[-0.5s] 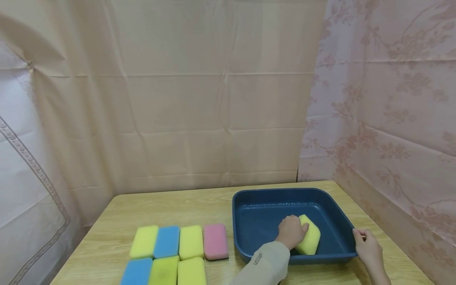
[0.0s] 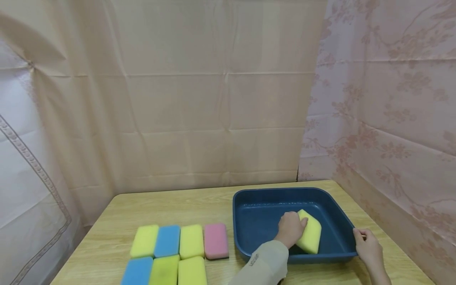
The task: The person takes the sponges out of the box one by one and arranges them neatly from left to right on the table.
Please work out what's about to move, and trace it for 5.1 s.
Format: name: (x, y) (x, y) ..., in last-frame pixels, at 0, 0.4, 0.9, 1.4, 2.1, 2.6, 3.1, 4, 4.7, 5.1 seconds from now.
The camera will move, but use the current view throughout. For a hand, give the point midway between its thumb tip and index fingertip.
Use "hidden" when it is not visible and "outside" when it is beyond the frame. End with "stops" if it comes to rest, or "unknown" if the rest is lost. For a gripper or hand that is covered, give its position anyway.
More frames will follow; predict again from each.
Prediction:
yellow sponge: (309, 232) (305, 231) (301, 230) (296, 231) (289, 229) (282, 231) (275, 237) (261, 256) (238, 267) (228, 270)
left hand: (304, 222) (300, 221) (295, 220) (289, 220) (283, 220) (276, 222) (268, 227) (254, 244) (228, 259) (219, 263)

